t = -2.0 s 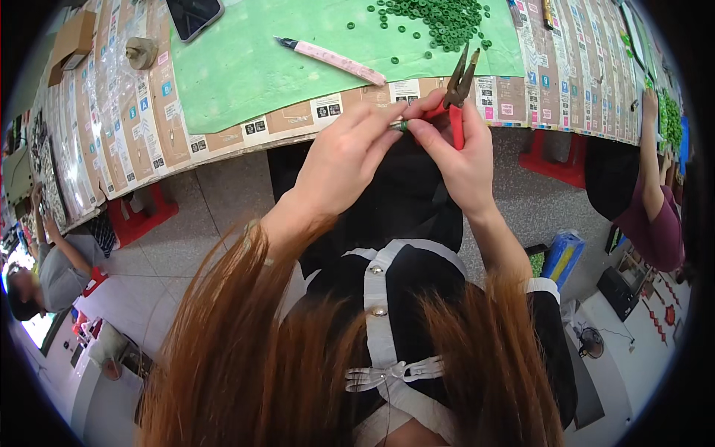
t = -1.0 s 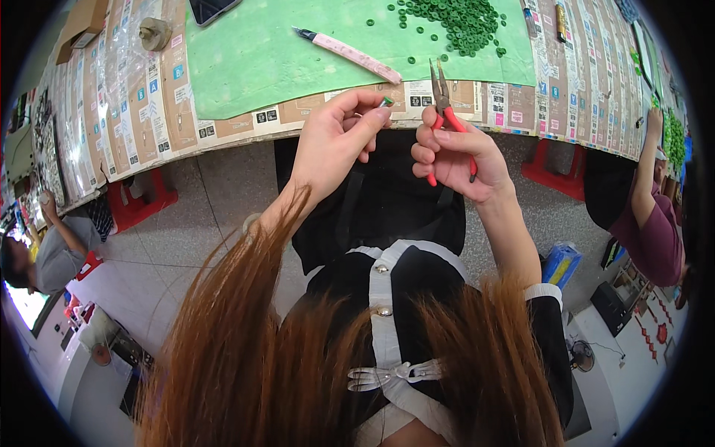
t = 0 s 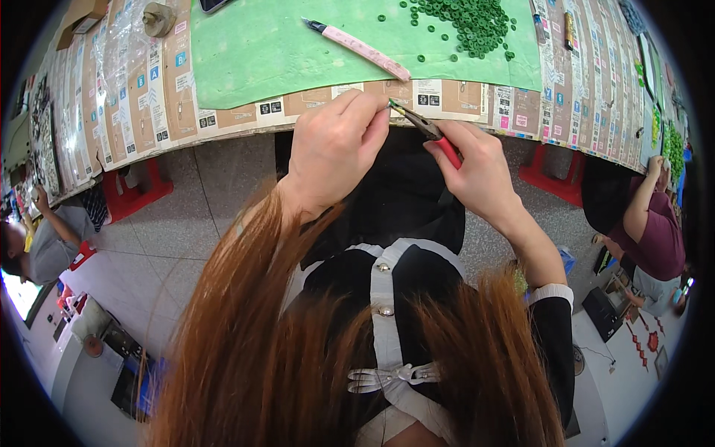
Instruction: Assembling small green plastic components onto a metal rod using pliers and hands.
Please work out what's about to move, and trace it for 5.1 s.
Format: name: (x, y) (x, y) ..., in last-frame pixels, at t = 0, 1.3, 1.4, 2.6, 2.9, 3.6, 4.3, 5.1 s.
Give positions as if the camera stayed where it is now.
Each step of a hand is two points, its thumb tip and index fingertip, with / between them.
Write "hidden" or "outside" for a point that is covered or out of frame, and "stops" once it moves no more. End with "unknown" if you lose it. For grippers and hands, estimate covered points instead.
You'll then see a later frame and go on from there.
red-handled needle-nose pliers: (433, 133) (443, 164) (447, 154) (491, 91) (464, 96) (467, 94) (466, 98) (492, 38)
thin metal rod: hidden (381, 111) (377, 104) (405, 109) hidden hidden hidden hidden
small green plastic ring: (392, 103) (420, 117) (428, 106) hidden hidden hidden hidden hidden
small green plastic ring: hidden hidden hidden (429, 101) (427, 107) (422, 122) (418, 125) (406, 85)
left hand: (380, 116)/(379, 106) (390, 117)/(390, 107) (387, 108)/(388, 98) (421, 115)/(419, 99) (408, 123)/(416, 111) (410, 131)/(411, 120) (410, 135)/(411, 122) (398, 94)/(405, 85)
right hand: (431, 146)/(439, 136) (437, 180)/(429, 188) (445, 168)/(433, 177) (474, 99)/(461, 87) (431, 117)/(435, 107) (431, 114)/(432, 113) (429, 120)/(434, 119) (470, 48)/(477, 46)

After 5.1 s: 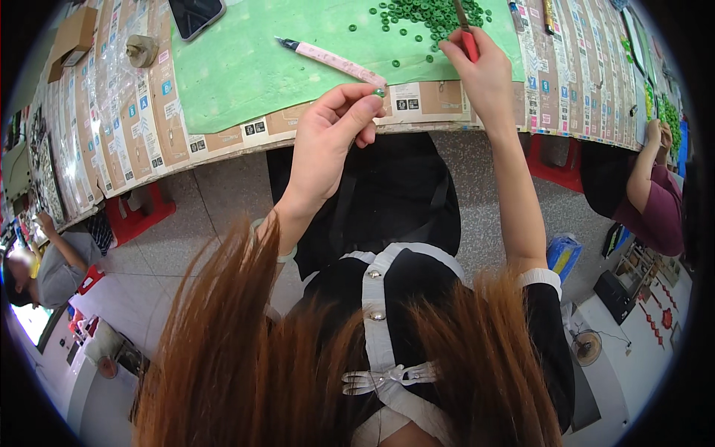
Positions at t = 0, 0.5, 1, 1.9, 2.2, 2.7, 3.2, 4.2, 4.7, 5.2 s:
red-handled needle-nose pliers: (466, 32) (444, 82) (422, 83) hidden hidden hidden (539, 78) stops
pink utility knife: (334, 61) (334, 61) (334, 61) (334, 61) (334, 61) (334, 61) (286, 55) (299, 128) stops
thin metal rod: hidden (356, 106) hidden hidden hidden hidden hidden hidden (264, 141) (265, 140)
small green plastic ring: (380, 93) (374, 98) (376, 120) hidden hidden hidden (206, 231) (274, 121) stops
left hand: (372, 103)/(379, 93) (371, 111)/(371, 96) (369, 130)/(368, 114) (234, 141)/(230, 132) (191, 349)/(191, 357) (241, 410)/(242, 419) (210, 243)/(205, 232) (275, 132)/(269, 128) stops
right hand: (445, 45)/(452, 42) (424, 93)/(425, 90) (382, 114)/(389, 107) (528, 69)/(548, 58) (438, 21)/outside (381, 29)/outside (323, 57)/(321, 38) (333, 152)/(298, 122) (335, 154)/(302, 121) (328, 153)/(295, 120)

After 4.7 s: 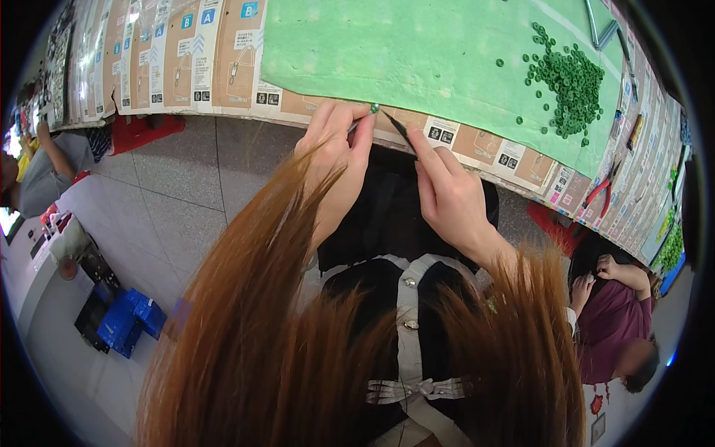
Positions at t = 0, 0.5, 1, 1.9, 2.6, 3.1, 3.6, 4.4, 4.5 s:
pink utility knife: (414, 143) (409, 142) (401, 146) (404, 142) (405, 138) (478, 116) (479, 122) (451, 61) (439, 42)
thin metal rod: (354, 126) (355, 125) (344, 128) (341, 132) (345, 132) (349, 133) (388, 138) (379, 118) (381, 139)
small green plastic ring: (374, 108) (374, 110) (366, 108) (366, 111) (372, 105) (379, 111) (433, 121) (355, 62) (375, 82)
left hand: (367, 120)/(362, 114) (368, 120)/(359, 114) (359, 118)/(355, 117) (361, 122)/(354, 119) (367, 116)/(362, 117) (374, 125)/(365, 119) (423, 128)/(421, 116) (341, 74)/(358, 58) (368, 97)/(377, 68)
right hand: (421, 173)/(409, 128) (416, 169)/(402, 123) (407, 174)/(391, 128) (415, 175)/(394, 128) (418, 166)/(395, 122) (444, 143)/(449, 116) (446, 116)/(437, 119) (434, 70)/(444, 50) (435, 61)/(446, 35)

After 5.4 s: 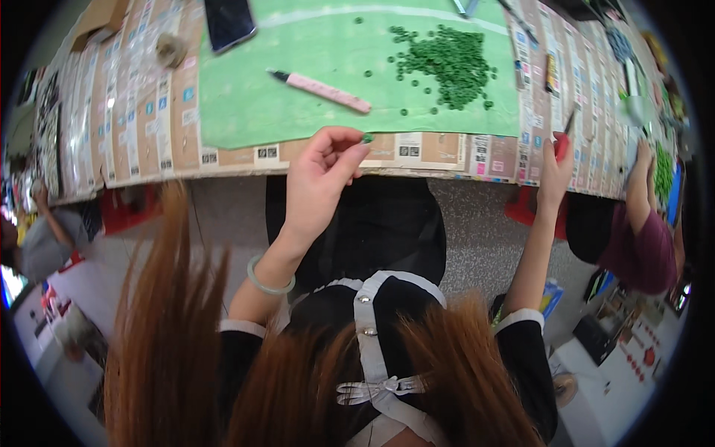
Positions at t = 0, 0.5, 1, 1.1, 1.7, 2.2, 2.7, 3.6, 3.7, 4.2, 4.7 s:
red-handled needle-nose pliers: (564, 139) (398, 119) (375, 115) (370, 116) (370, 142) (379, 158) (378, 174) (427, 117) (429, 113) (426, 99) (420, 150)
thin metal rod: hidden hidden hidden hidden hidden (307, 156) (336, 128) (386, 86) (385, 95) (381, 139) (341, 130)
small green plastic ring: (366, 139) (366, 162) (347, 158) (344, 157) (325, 133) (327, 139) (339, 143) hidden hidden hidden hidden
left hand: (363, 150)/(362, 137) (355, 171)/(354, 162) (342, 167)/(341, 150) (338, 166)/(340, 152) (319, 145)/(325, 132) (318, 149)/(314, 141) (324, 153)/(325, 143) (404, 86)/(403, 82) (394, 78)/(392, 72) (390, 141)/(389, 129) (355, 130)/(351, 121)
right hand: (541, 142)/(544, 135) (371, 155)/(373, 144) (353, 151)/(356, 142) (355, 148)/(354, 141) (369, 166)/(367, 164) (389, 169)/(385, 150) (374, 192)/(374, 195) (437, 134)/(401, 128) (439, 127)/(399, 125) (431, 108)/(396, 102) (419, 164)/(424, 144)

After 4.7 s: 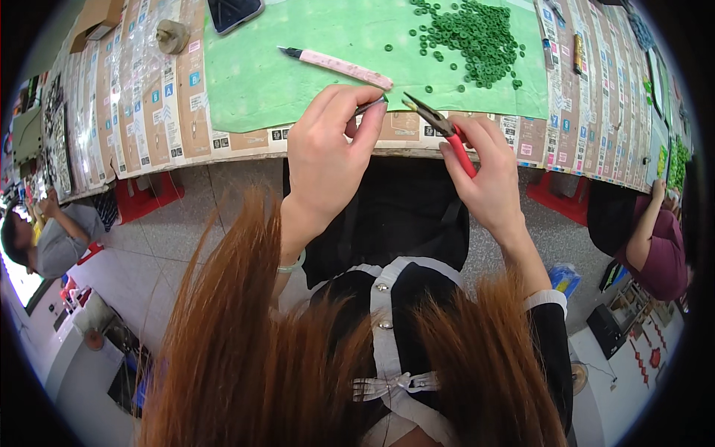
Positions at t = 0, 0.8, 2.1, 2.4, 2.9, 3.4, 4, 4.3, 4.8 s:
red-handled needle-nose pliers: (449, 132) (435, 154) outside outside outside outside outside (422, 92) (430, 101)
thin metal rod: (364, 108) (352, 130) hidden hidden outside outside (316, 28) (331, 147) (355, 170)
left hand: (379, 109)/(375, 99) (378, 125)/(376, 119) outside outside outside outside outside (338, 92)/(362, 79) (369, 170)/(361, 145)
right hand: (447, 146)/(453, 125) (426, 173)/(433, 168) outside outside outside outside outside (409, 118)/(407, 102) (390, 155)/(395, 126)

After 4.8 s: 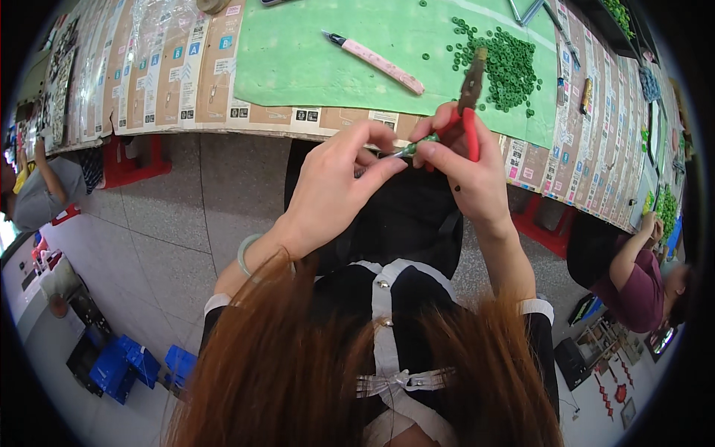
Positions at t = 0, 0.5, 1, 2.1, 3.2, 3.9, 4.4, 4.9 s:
red-handled needle-nose pliers: (466, 110) (476, 121) (474, 114) (413, 177) (414, 177) (421, 178) (436, 175) (435, 172)
thin metal rod: (382, 161) (405, 157) hidden (363, 152) (344, 107) (362, 177) (359, 170) (363, 153)
small green plastic ring: (409, 150) (419, 153) (423, 157) (378, 121) (377, 129) (392, 141) (384, 137) (385, 142)
left hand: (397, 162)/(392, 138) (406, 163)/(406, 153) (416, 159)/(422, 148) (365, 119)/(386, 120) (327, 100)/(326, 81) (380, 148)/(396, 136) (373, 142)/(391, 147) (375, 153)/(371, 147)
right hand: (421, 151)/(428, 127) (429, 160)/(443, 131) (437, 153)/(444, 134) (412, 197)/(402, 212) (406, 193)/(414, 196) (417, 201)/(406, 200) (429, 192)/(432, 175) (435, 184)/(440, 165)

